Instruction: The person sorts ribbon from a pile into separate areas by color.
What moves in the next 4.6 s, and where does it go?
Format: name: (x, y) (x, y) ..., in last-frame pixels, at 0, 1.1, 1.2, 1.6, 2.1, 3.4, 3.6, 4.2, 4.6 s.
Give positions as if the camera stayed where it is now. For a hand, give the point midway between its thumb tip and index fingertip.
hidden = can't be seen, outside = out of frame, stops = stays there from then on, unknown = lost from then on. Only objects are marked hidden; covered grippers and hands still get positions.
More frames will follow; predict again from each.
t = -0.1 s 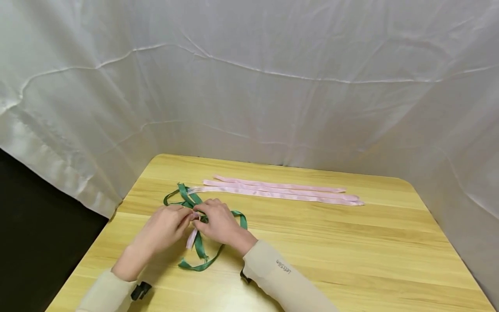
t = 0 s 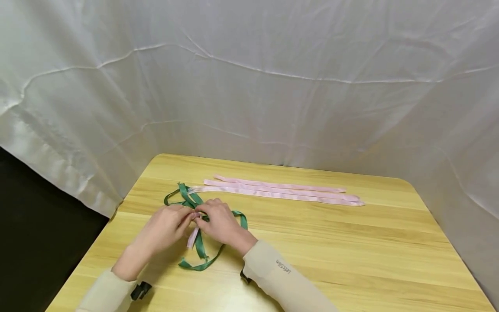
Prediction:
pink satin ribbon: (195, 221) (214, 218) (218, 218) (235, 196) (248, 190) (257, 190) (257, 192) (263, 194) (270, 198)
left hand: (195, 217) (182, 209) (181, 208) (176, 207) (171, 204) (177, 199) (179, 198) (190, 196) (197, 192)
right hand: (196, 214) (227, 199) (230, 197) (244, 194) (267, 190) (321, 193) (327, 195) (341, 200) (345, 203)

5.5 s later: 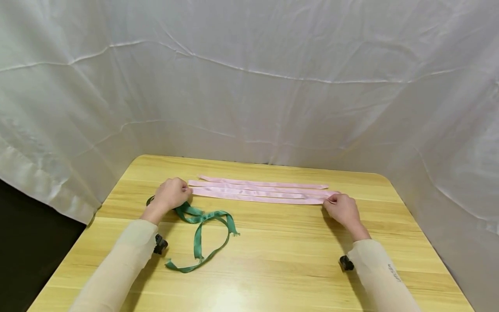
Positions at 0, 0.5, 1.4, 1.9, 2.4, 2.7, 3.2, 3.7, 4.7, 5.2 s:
green satin ribbon: (229, 231) (229, 231) (229, 231) (229, 231) (221, 233) (219, 235) (220, 236) (241, 221) (253, 226) (258, 222)
green satin ribbon: (196, 219) (196, 219) (196, 219) (216, 215) (176, 230) (176, 228) (194, 256) (178, 263) stops
left hand: (187, 193) (189, 193) (198, 203) (216, 217) (205, 233) (205, 241) (199, 239) (206, 226) (204, 228) (199, 224)
right hand: (326, 204) (330, 203) (292, 199) (250, 211) (225, 237) (223, 242) (229, 234) (252, 221) (293, 226) (312, 223)

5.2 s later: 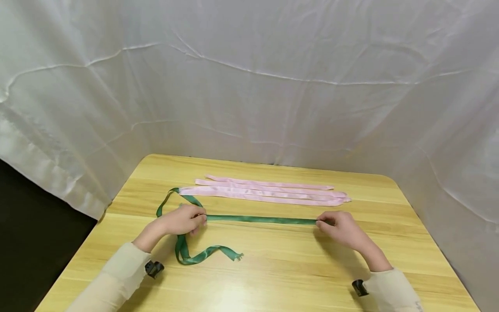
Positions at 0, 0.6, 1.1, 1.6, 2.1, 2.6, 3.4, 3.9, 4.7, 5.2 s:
green satin ribbon: (185, 261) (185, 261) (185, 261) (185, 261) (185, 261) (185, 261) (214, 250) (211, 246) (224, 235) (233, 238)
left hand: (205, 222) (207, 221) (207, 220) (205, 217) (209, 219) (215, 244) (210, 255) (218, 246) (219, 243) (238, 243)
right hand: (317, 223) (321, 228) (326, 227) (326, 224) (282, 218) (241, 230) (217, 254) (220, 250) (236, 234) (234, 242)

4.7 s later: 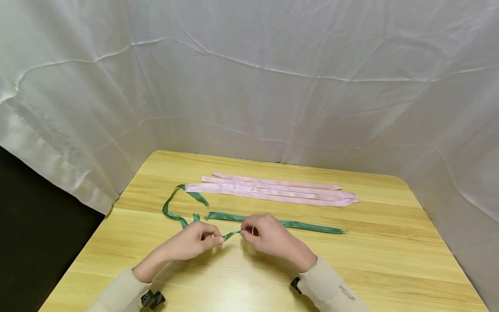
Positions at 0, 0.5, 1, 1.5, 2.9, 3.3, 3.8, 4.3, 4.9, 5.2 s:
green satin ribbon: (230, 235) (239, 238) (249, 235) (256, 229) (266, 228) (268, 228) (270, 228) (271, 232) stops
green satin ribbon: (165, 210) (165, 210) (165, 210) (165, 210) (165, 210) (165, 210) (165, 210) (165, 210) (173, 216) (175, 215)
left hand: (225, 242) (244, 243) (237, 236) (227, 227) (219, 222) (219, 223) (214, 217) (198, 221) (182, 218) (177, 220)
right hand: (241, 233) (239, 241) (264, 237) (290, 232) (314, 234) (315, 235) (317, 230) (292, 223) (231, 233) (211, 233)

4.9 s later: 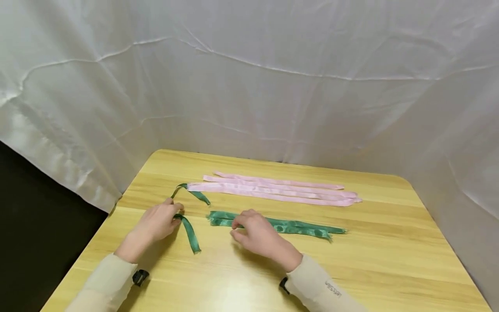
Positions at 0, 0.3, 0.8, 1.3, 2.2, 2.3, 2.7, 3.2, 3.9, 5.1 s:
green satin ribbon: (175, 214) (177, 214) (187, 223) (196, 231) (202, 231) (204, 229) (208, 227) (219, 229) (238, 226) (263, 228)
left hand: (184, 217) (179, 219) (190, 228) (200, 234) (201, 233) (202, 233) (201, 232) (203, 230) (204, 227) (207, 225)
right hand: (233, 231) (213, 231) (200, 221) (203, 231) (206, 237) (209, 235) (223, 234) (240, 233) (272, 227) (322, 234)

